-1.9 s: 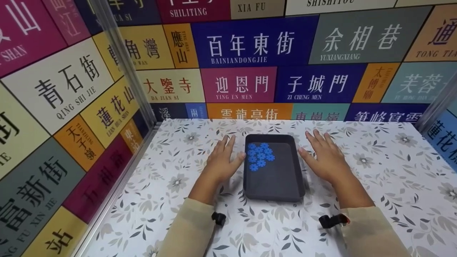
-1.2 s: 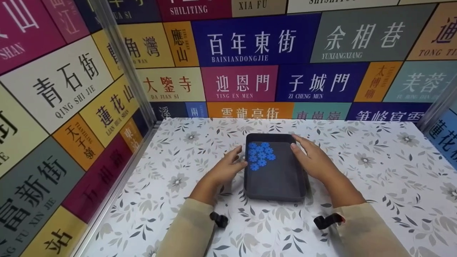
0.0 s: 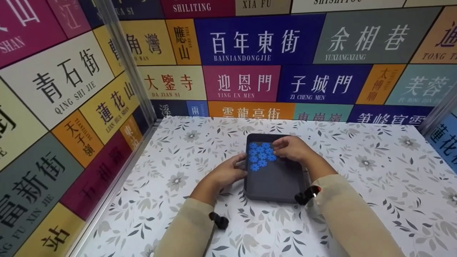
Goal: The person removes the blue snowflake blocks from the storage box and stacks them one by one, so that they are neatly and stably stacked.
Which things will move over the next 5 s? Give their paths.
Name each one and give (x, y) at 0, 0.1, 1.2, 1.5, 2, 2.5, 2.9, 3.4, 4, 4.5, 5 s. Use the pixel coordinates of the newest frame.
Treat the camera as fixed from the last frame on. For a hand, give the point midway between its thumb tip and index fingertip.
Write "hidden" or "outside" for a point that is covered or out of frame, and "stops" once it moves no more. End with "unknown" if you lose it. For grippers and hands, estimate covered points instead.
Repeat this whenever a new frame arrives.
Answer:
blue snowflake block: (272, 156) (272, 156) (270, 156) (271, 156) (272, 150) (284, 148) (293, 146) (310, 148) (313, 155) stops
right hand: (277, 146) (277, 147) (275, 154) (274, 154) (276, 145) (288, 141) (300, 140) (316, 142) (320, 148) (320, 149) (317, 144)

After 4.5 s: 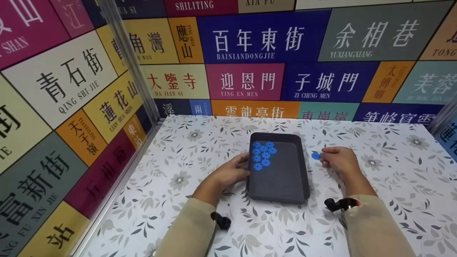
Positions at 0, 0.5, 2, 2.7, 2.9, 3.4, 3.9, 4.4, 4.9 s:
right hand: (325, 148) (322, 143) (292, 140) (280, 137) (279, 139) (277, 144) (277, 147) stops

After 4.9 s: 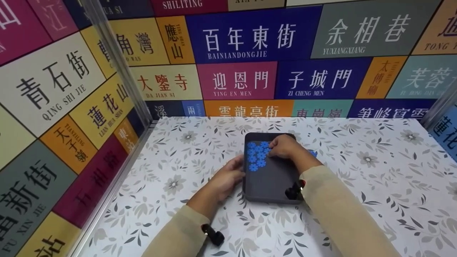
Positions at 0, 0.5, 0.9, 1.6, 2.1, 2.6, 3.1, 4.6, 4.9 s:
blue snowflake block: (267, 151) (267, 150) (266, 146) (281, 142) (309, 142) (313, 152) stops
right hand: (273, 148) (274, 147) (274, 141) (288, 135) (315, 137) (321, 145) (320, 147) (318, 142) (310, 139)

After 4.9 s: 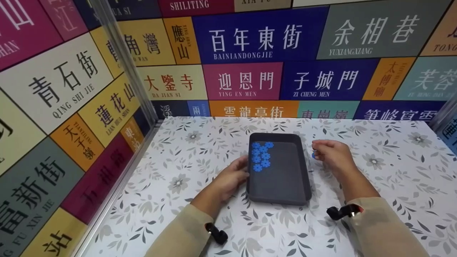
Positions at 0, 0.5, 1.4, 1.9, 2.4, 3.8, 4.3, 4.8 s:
blue snowflake block: (266, 163) (266, 163) (266, 163) (266, 163) (265, 163) (267, 158) (265, 151) (281, 147)
right hand: (315, 140) (290, 131) (270, 142) (269, 153) (270, 159) (271, 149) (269, 140) (288, 140)

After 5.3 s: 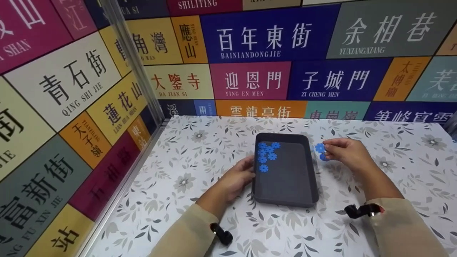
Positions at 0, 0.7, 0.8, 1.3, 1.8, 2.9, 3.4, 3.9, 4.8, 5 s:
blue snowflake block: (320, 148) (325, 156) stops
right hand: (327, 141) (334, 150) (334, 150) (334, 150) (329, 142) (293, 140) (282, 131) (281, 137) (276, 152) (276, 153)

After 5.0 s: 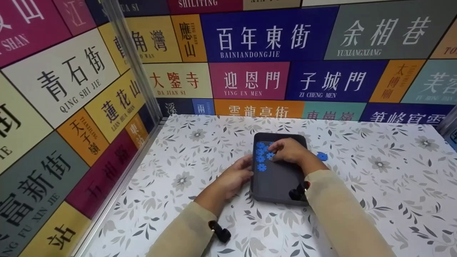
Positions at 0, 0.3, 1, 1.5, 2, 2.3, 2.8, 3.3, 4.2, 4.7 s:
blue snowflake block: (270, 156) (270, 155) (271, 153) (271, 139) (291, 143) (314, 142) (324, 150) (323, 155) (322, 156) hidden
right hand: (274, 152) (274, 150) (274, 146) (276, 132) (298, 136) (320, 135) (330, 145) (330, 148) (329, 145) (317, 140)

